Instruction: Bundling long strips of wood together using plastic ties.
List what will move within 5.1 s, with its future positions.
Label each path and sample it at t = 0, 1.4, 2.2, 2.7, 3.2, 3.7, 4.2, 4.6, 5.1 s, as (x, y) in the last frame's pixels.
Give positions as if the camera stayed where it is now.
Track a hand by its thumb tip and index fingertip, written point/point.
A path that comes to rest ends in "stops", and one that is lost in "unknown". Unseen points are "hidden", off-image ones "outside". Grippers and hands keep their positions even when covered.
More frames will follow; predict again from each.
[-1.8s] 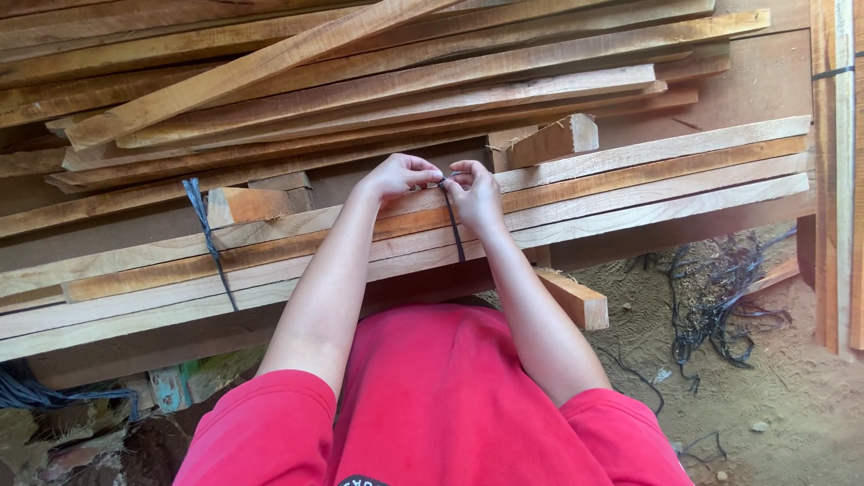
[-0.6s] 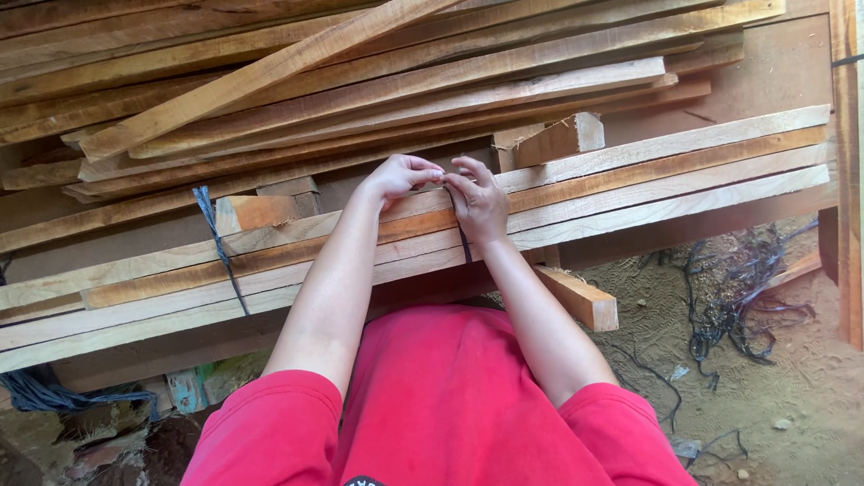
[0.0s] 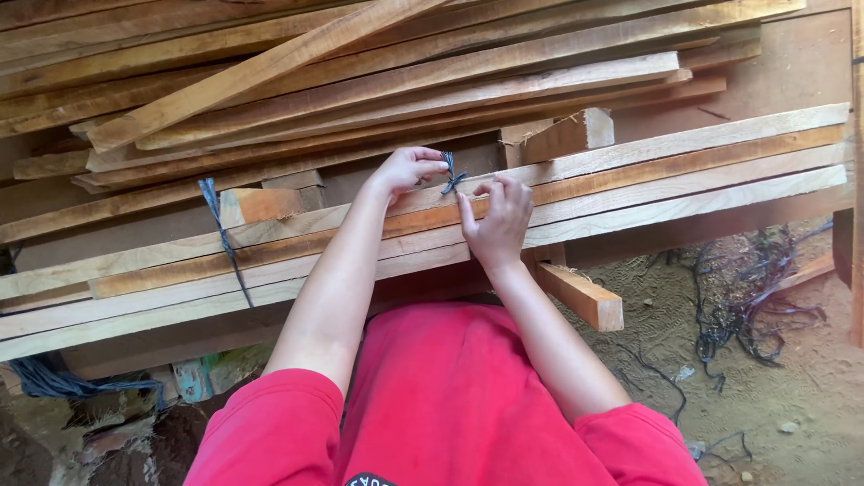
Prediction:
tied bundle of long wooden strips: (408, 228) (408, 228) (381, 222) (379, 212) (385, 220) (393, 228) (390, 256) (393, 253) (400, 241)
dark plastic tie: (455, 186) (451, 177) (455, 207) (455, 186) (462, 189) (501, 202) (491, 244) (491, 239) (496, 233)
left hand: (446, 170)/(445, 159) (453, 167)/(450, 168) (377, 228)/(367, 200) (385, 215)/(369, 192) (367, 243)/(380, 260) (330, 261)/(384, 241) (394, 247)/(387, 238) (393, 224)/(383, 224) (396, 218)/(389, 221)
right hand: (457, 198)/(474, 197) (447, 196)/(454, 207) (381, 221)/(410, 189) (390, 200)/(405, 183) (392, 202)/(406, 182) (415, 242)/(407, 191) (420, 263)/(408, 212) stops

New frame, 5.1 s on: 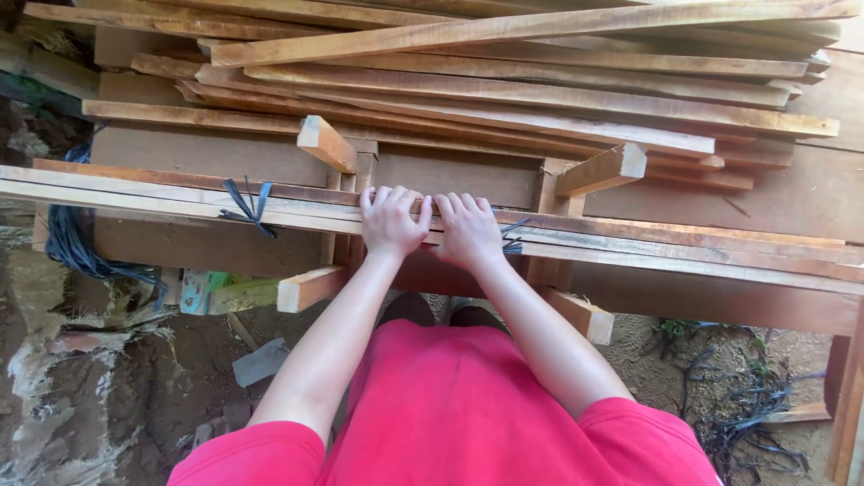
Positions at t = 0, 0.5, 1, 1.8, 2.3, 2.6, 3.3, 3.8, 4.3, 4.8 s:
tied bundle of long wooden strips: (425, 220) (428, 227) (423, 224) (417, 225) (401, 222) (390, 228) (387, 224) (386, 206) (387, 206) (397, 214)
dark plastic tie: (512, 243) (511, 248) (509, 245) (509, 245) (484, 248) (475, 250) (477, 246) (472, 226) (475, 222) (483, 230)
left hand: (428, 201)/(420, 203) (427, 205)/(420, 206) (425, 205)/(418, 205) (403, 248)/(413, 203) (387, 245)/(397, 252) (326, 201)/(374, 221) (303, 230)/(364, 224) unknown
right hand: (435, 246)/(439, 199) (445, 243)/(442, 203) (436, 246)/(437, 199) (436, 254)/(441, 203) (411, 212)/(431, 209) (378, 186)/(410, 210) (366, 184)/(395, 208) (357, 178)/(389, 193) (368, 213)/(377, 182) (390, 185)/(405, 193)

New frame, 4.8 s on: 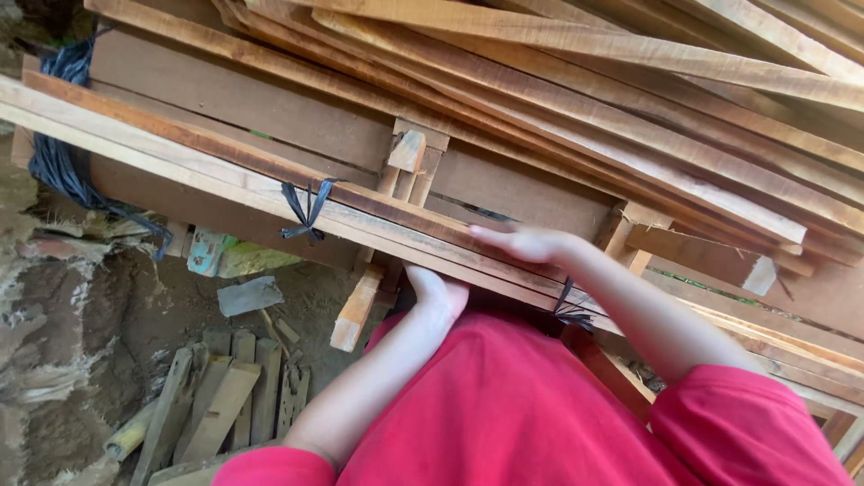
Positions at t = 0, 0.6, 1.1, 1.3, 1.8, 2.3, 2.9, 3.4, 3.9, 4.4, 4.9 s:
tied bundle of long wooden strips: (470, 261) (465, 259) (480, 263) (482, 262) (480, 267) (459, 251) (461, 271) (453, 259) (456, 250) (448, 269) (445, 261)
dark plastic tie: (563, 305) (556, 309) (561, 302) (564, 299) (570, 290) (565, 268) (556, 289) (549, 305) (543, 293) (534, 312) (528, 304)
right hand: (478, 236)/(476, 229) (504, 234)/(507, 234) (505, 303)/(514, 246) (511, 301)/(515, 246) (430, 289)/(432, 217) (363, 243)/(368, 180) (372, 196)/(382, 195) (456, 219)/(464, 205) (545, 319)/(560, 258) (558, 342)/(567, 279) (561, 333)/(568, 275)

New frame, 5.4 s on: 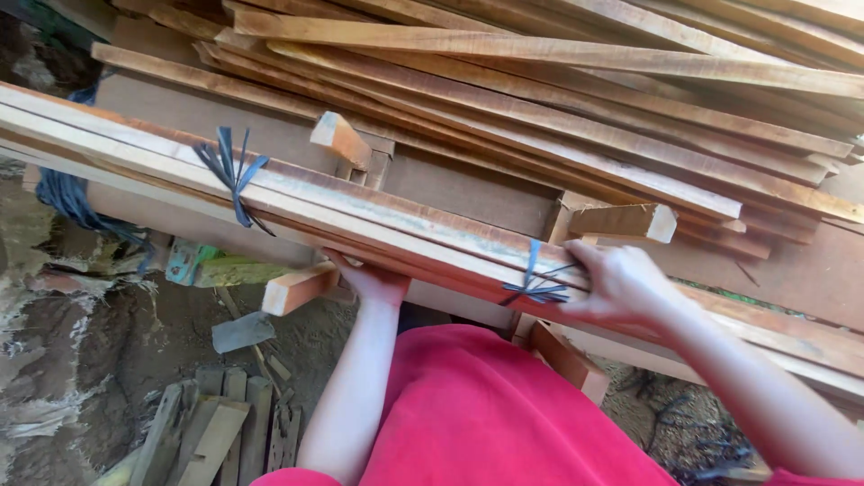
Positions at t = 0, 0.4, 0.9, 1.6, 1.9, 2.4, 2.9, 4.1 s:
tied bundle of long wooden strips: (425, 252) (509, 322) (632, 448) outside outside (749, 442) (811, 363) (860, 339)
dark plastic tie: (528, 286) (652, 378) outside outside outside outside (757, 424) (823, 380)
left hand: (326, 249)/(370, 227) (366, 326)/(420, 271) (481, 413)/(530, 347) outside/(781, 453) (823, 472)/(762, 440) (809, 382)/(735, 354) outside/(808, 278) (859, 341)/(812, 316)
right hand: (558, 314)/(571, 255) (702, 421)/(711, 341) outside outside outside outside (754, 455)/(731, 426) (844, 419)/(781, 379)

